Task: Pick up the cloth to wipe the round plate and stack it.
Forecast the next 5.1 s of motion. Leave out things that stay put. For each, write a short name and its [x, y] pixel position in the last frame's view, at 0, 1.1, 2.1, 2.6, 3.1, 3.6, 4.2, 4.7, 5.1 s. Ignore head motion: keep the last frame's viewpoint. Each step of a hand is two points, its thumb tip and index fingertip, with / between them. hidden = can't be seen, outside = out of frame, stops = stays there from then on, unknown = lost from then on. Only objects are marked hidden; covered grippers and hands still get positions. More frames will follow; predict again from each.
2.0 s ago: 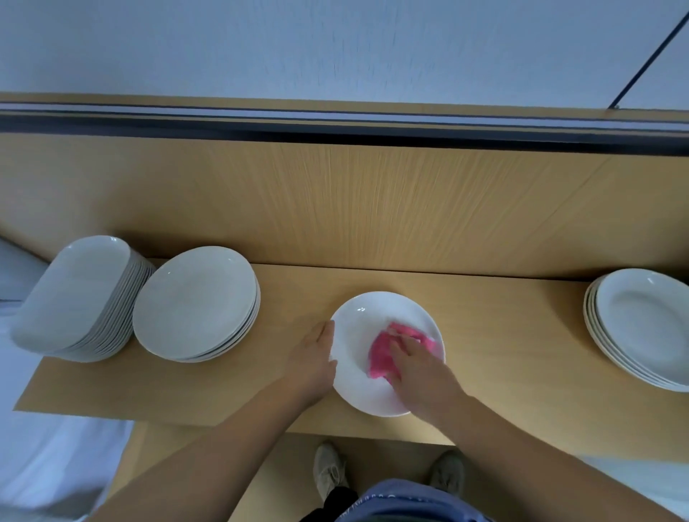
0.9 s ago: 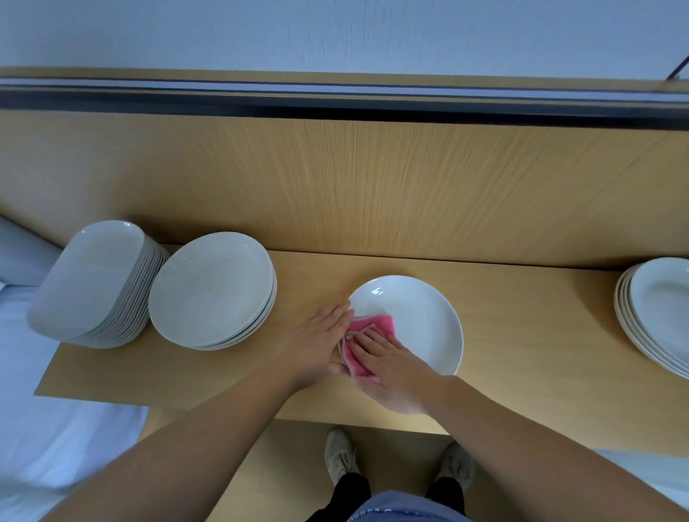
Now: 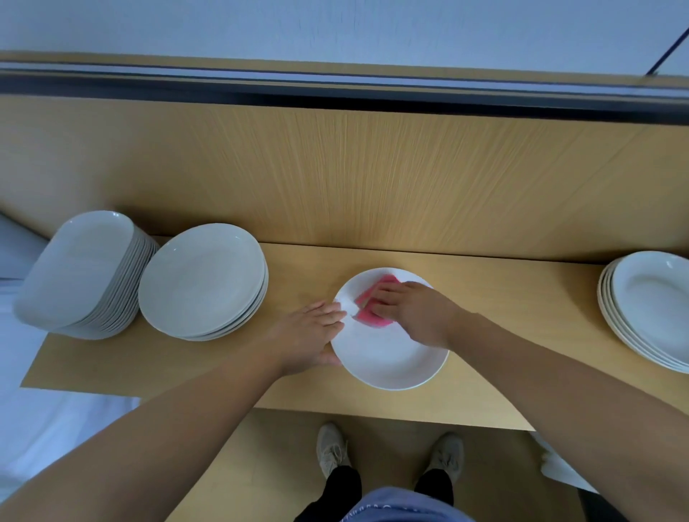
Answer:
pink cloth: [374, 302] [427, 338] [482, 334] [498, 312] [512, 265] [529, 248] [372, 227] [352, 256] [369, 265]
round white plate: [389, 328] [388, 328] [391, 327] [390, 325] [433, 290] [454, 297] [376, 295] [361, 307] [363, 315]
left hand: [348, 354]/[350, 312] [350, 350]/[362, 335] [437, 380]/[425, 339] [421, 366]/[426, 336] [435, 291]/[426, 287] [458, 254]/[443, 271] [361, 295]/[362, 254] [337, 304]/[339, 264] [341, 319]/[338, 264]
right hand: [400, 315]/[369, 306] [417, 370]/[407, 339] [486, 332]/[497, 340] [511, 313]/[500, 314] [524, 266]/[510, 265] [543, 251]/[532, 252] [382, 232]/[361, 219] [368, 263]/[340, 237] [379, 271]/[354, 246]

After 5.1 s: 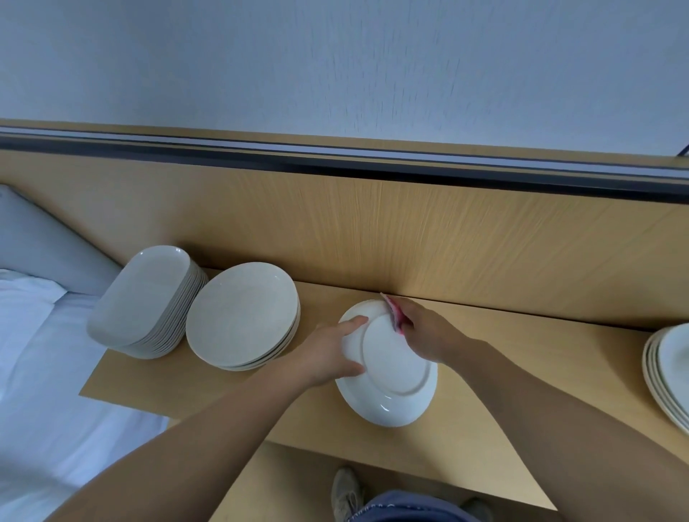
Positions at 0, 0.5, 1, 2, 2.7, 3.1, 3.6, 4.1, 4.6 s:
pink cloth: [396, 313] [406, 321] [423, 333] [431, 336] [446, 367] [448, 365] [425, 371] [415, 336] [437, 362]
round white plate: [386, 363] [391, 369] [394, 372] [402, 376] [396, 376] [397, 369] [404, 368] [406, 368] [417, 370]
left hand: [365, 365]/[366, 311] [374, 382]/[367, 321] [371, 364]/[367, 327] [379, 373]/[377, 333] [376, 380]/[371, 333] [374, 375]/[368, 333] [379, 372]/[375, 330] [383, 371]/[377, 329] [398, 365]/[390, 335]
right hand: [406, 320]/[383, 294] [412, 325]/[393, 307] [432, 343]/[407, 315] [439, 352]/[414, 320] [438, 386]/[436, 348] [441, 383]/[437, 351] [416, 395]/[406, 360] [416, 345]/[400, 320] [445, 369]/[424, 357]

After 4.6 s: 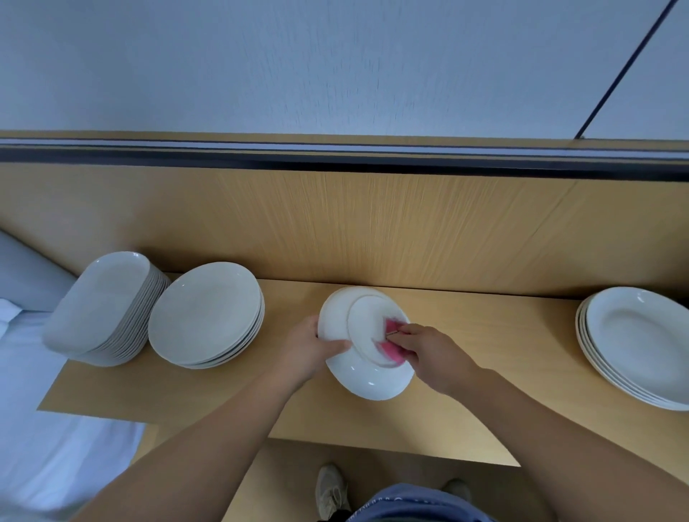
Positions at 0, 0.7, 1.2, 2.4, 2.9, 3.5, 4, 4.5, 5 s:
pink cloth: [393, 340] [417, 316] [359, 318] [332, 337] [534, 361] outside outside outside outside
round white plate: [366, 343] [343, 297] [239, 311] [209, 313] [200, 312] stops
round white plate: [645, 343] [645, 343] [645, 343] [645, 343] [645, 343] [663, 345] [636, 343] stops
left hand: [353, 344]/[346, 319] [343, 326]/[339, 303] [232, 349]/[242, 317] [245, 329]/[247, 320] [430, 315]/[423, 311] [617, 321]/[602, 310] [592, 324]/[575, 307] [581, 320]/[575, 304] [584, 312]/[583, 302]
right hand: [401, 346]/[382, 337] [428, 322]/[405, 304] [372, 322]/[346, 302] [344, 342]/[323, 323] [546, 377]/[531, 344] outside outside outside outside

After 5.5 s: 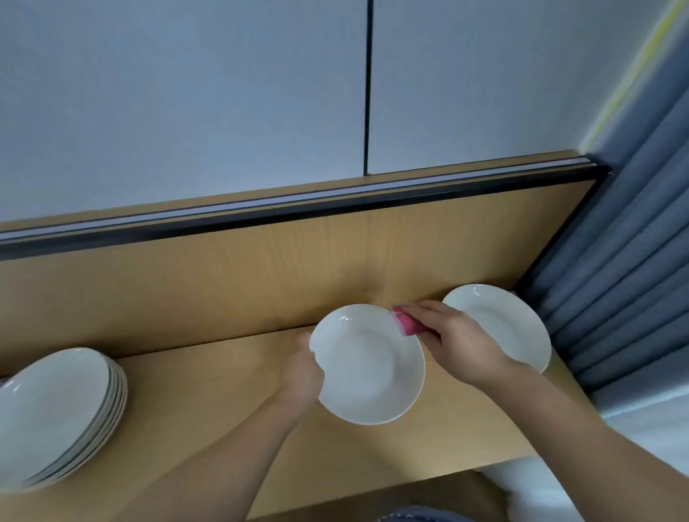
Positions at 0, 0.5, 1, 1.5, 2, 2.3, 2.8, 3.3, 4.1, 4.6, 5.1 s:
pink cloth: [407, 321] [295, 358] [261, 369] [263, 380] [253, 423] [268, 435] [256, 383] [281, 372] [291, 434] [266, 468] [323, 376]
round white plate: [367, 364] [290, 400] [287, 407] [287, 406] [287, 405] [287, 405] [290, 406] [288, 406] [289, 403] [288, 402] [281, 400]
left hand: [314, 353]/[322, 340] [226, 403]/[232, 380] [237, 419]/[223, 381] [237, 448]/[226, 389] [236, 446]/[223, 390] [238, 450]/[224, 388] [237, 448]/[237, 420] [236, 447]/[235, 425] [237, 446]/[237, 428] [238, 448]/[237, 427] [300, 446]/[292, 427]
right hand: [416, 329]/[397, 305] [304, 362]/[282, 345] [272, 371]/[259, 353] [257, 398]/[248, 368] [264, 451]/[227, 429] [288, 453]/[248, 444] [294, 409]/[265, 407] [293, 383]/[268, 368] [292, 473]/[280, 436] [278, 476]/[257, 480] [329, 378]/[316, 379]

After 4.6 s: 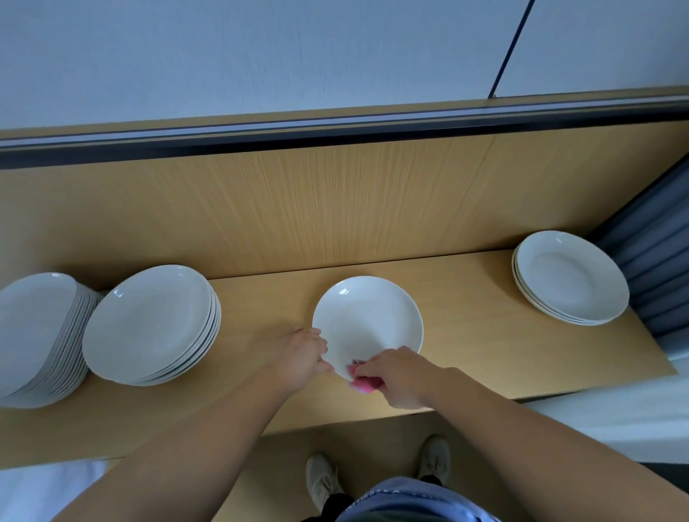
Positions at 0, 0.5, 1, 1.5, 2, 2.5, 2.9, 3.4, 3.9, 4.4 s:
pink cloth: [366, 378] [424, 300] [439, 289] [442, 240] [443, 221] [389, 240] [309, 271] [306, 280] [344, 289] [338, 286]
round white plate: [367, 328] [369, 324] [365, 326] [370, 290] [400, 294] [354, 306] [330, 319] [323, 324] [328, 333] [324, 328]
left hand: [334, 361]/[327, 345] [398, 361]/[383, 347] [391, 361]/[390, 333] [377, 299]/[374, 293] [402, 260]/[391, 268] [329, 282]/[326, 273] [318, 336]/[309, 291] [310, 338]/[297, 303] [315, 347]/[297, 300] [319, 346]/[288, 299]
right hand: [378, 385]/[359, 387] [431, 302]/[415, 303] [450, 291]/[426, 283] [455, 245]/[430, 241] [459, 227]/[432, 216] [405, 244]/[376, 240] [326, 271]/[295, 265] [305, 279]/[290, 273] [344, 291]/[330, 279] [341, 289]/[326, 274]

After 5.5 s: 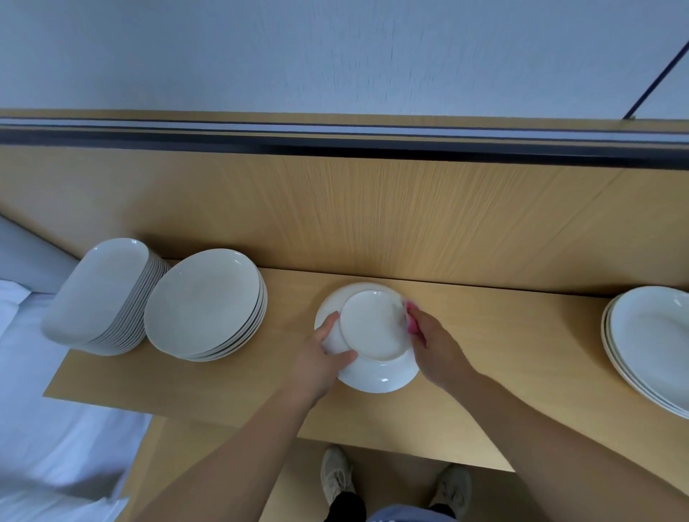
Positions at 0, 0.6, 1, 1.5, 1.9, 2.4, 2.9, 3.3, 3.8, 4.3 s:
pink cloth: [412, 322] [416, 328] [406, 312] [381, 308] [383, 332] [410, 338] [438, 316] [453, 296] [396, 295] [332, 298]
round white plate: [367, 337] [372, 337] [377, 337] [382, 338] [382, 341] [383, 337] [395, 338] [387, 333] [255, 301] [198, 313]
left hand: [355, 348]/[336, 309] [362, 349]/[344, 313] [367, 350]/[347, 312] [372, 355]/[351, 315] [374, 354]/[359, 320] [373, 352]/[354, 312] [378, 335]/[367, 323] [383, 333]/[367, 314] [253, 328]/[262, 304] [205, 339]/[223, 313]
right hand: [412, 329]/[406, 305] [420, 342]/[412, 316] [417, 323]/[408, 292] [371, 325]/[365, 296] [377, 350]/[364, 339] [419, 348]/[405, 347] [447, 318]/[436, 320] [470, 302]/[444, 289] [415, 300]/[388, 285] [349, 302]/[326, 288]

